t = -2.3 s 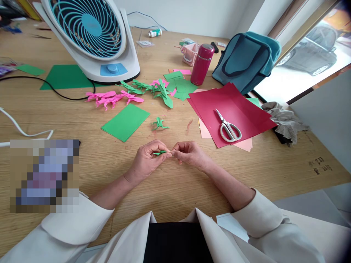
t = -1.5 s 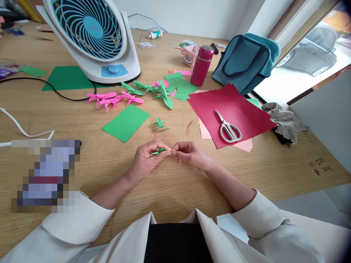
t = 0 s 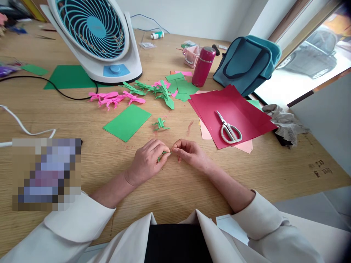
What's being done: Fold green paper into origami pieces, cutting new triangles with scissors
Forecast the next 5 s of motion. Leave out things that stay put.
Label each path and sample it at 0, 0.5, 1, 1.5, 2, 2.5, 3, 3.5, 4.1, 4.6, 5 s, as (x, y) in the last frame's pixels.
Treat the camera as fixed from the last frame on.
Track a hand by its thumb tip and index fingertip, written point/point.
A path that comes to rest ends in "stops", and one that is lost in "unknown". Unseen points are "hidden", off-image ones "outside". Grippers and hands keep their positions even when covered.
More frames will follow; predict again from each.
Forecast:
green origami piece with leaf-shaped body: (162, 154) (161, 154) (161, 154) (162, 155) (161, 156) (157, 153) (162, 154) (168, 159) (170, 151) stops
left hand: (168, 152)/(168, 156) (168, 152)/(167, 155) (169, 152)/(168, 155) (170, 153)/(168, 156) (170, 153)/(168, 157) (167, 150)/(167, 151) (171, 152)/(170, 150) (167, 159)/(174, 140) (169, 150)/(165, 149) (170, 151)/(170, 149) (170, 153)/(171, 150)
right hand: (171, 150)/(173, 153) (174, 152)/(172, 154) (174, 153)/(172, 156) (174, 153)/(173, 156) (174, 153)/(173, 156) (173, 154)/(171, 150) (164, 159)/(172, 162) (169, 159)/(171, 166) (174, 148)/(170, 155) (170, 156)/(174, 158) (170, 157)/(173, 159)

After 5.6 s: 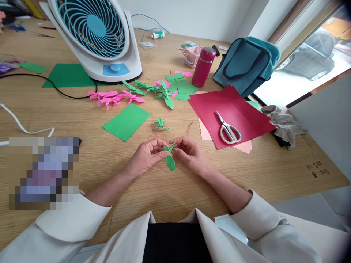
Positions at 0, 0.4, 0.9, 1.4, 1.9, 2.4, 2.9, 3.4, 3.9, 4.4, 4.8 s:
right hand: (172, 148)/(171, 144) (172, 149)/(172, 148) (172, 148)/(172, 150) (172, 152)/(173, 151) (173, 154)/(172, 153) stops

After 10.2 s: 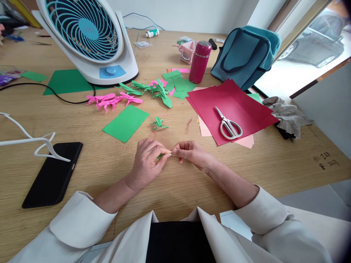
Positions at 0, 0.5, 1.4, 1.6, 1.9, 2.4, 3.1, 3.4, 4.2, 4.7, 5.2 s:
green origami piece with leaf-shaped body: (161, 156) (159, 155) (160, 155) (158, 153) (160, 153) (162, 153) (168, 148) stops
left hand: (169, 153)/(169, 155) (166, 152)/(166, 155) (167, 152)/(167, 156) (166, 150)/(165, 154) (166, 149)/(165, 152) (169, 152)/(168, 152) (169, 150)/(163, 139) (168, 149)/(163, 138) (170, 150)/(165, 145) (166, 150)/(167, 147) (168, 151)/(167, 151)
right hand: (168, 154)/(176, 156) (171, 148)/(174, 150) (173, 153)/(174, 156) (173, 148)/(174, 151) (163, 160)/(167, 158) (166, 156)/(170, 161) (171, 150)/(173, 152) (169, 149)/(174, 150) (169, 148)/(174, 149) (172, 152)/(174, 153) (170, 153)/(172, 153)

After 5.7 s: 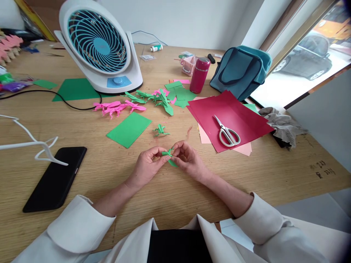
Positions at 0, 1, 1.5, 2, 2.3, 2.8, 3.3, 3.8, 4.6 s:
green origami piece with leaf-shaped body: (169, 156) (171, 155) (173, 157) (174, 154) (173, 155) (171, 155) (175, 154) (180, 147) (182, 146)
small green origami piece with legs: (160, 130) (160, 130) (160, 130) (160, 130) (160, 130) (160, 130) (160, 130) (161, 132) (166, 144)
left hand: (170, 157)/(169, 156) (171, 156)/(169, 157) (170, 155)/(168, 156) (168, 152)/(165, 156) (167, 152)/(163, 158) (166, 152)/(164, 158) (167, 151)/(165, 157) (157, 131)/(165, 131) (169, 147)/(170, 141)
right hand: (169, 159)/(173, 152) (171, 159)/(174, 158) (169, 160)/(170, 157) (172, 157)/(171, 155) (171, 158)/(170, 157) (171, 160)/(165, 155) (171, 158)/(170, 154) (174, 151)/(175, 146) (178, 149)/(177, 145)

